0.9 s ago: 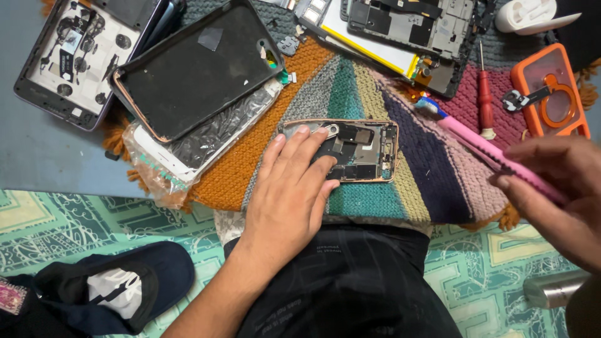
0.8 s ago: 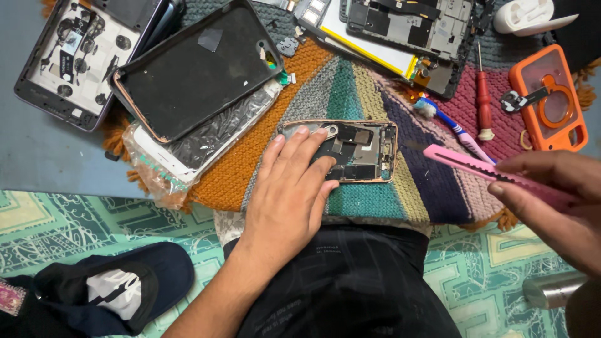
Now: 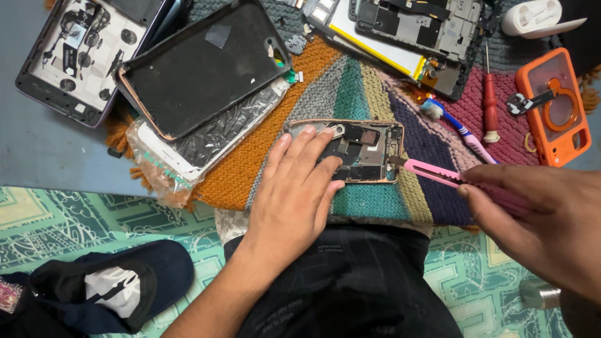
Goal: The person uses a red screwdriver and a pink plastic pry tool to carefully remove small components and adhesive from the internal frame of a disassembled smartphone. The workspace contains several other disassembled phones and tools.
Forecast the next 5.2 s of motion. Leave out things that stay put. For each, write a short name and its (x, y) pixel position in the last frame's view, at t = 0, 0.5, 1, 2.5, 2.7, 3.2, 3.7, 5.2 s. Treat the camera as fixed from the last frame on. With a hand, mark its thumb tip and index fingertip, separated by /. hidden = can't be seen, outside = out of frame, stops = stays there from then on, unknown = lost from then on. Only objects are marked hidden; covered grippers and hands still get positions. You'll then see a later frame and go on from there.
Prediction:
pink utility knife: (453, 178) (449, 178) (448, 171) (439, 173) (432, 170) (435, 170) (438, 173) (423, 164)
right hand: (461, 193)/(470, 176) (456, 193)/(466, 174) (468, 190)/(458, 178) (454, 192)/(459, 163) (470, 207)/(458, 175) (457, 204)/(462, 176) (451, 193)/(458, 165) (467, 192)/(448, 159)

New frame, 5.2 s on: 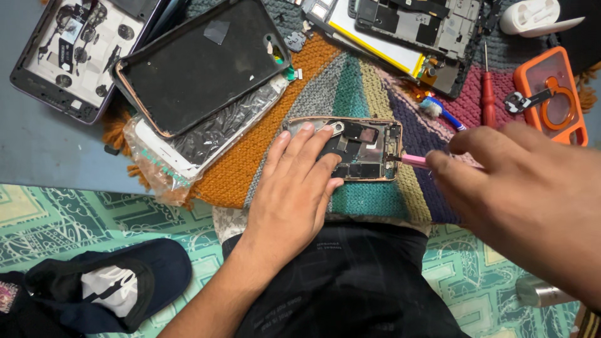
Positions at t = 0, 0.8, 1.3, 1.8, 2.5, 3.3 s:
pink utility knife: (421, 161) (421, 164) (436, 171) (435, 170) (432, 168) (429, 170)
right hand: (464, 190)/(445, 157) (473, 192)/(437, 158) (464, 225)/(451, 197) (460, 192)/(457, 166) (464, 198)/(448, 172) (458, 204)/(447, 169)

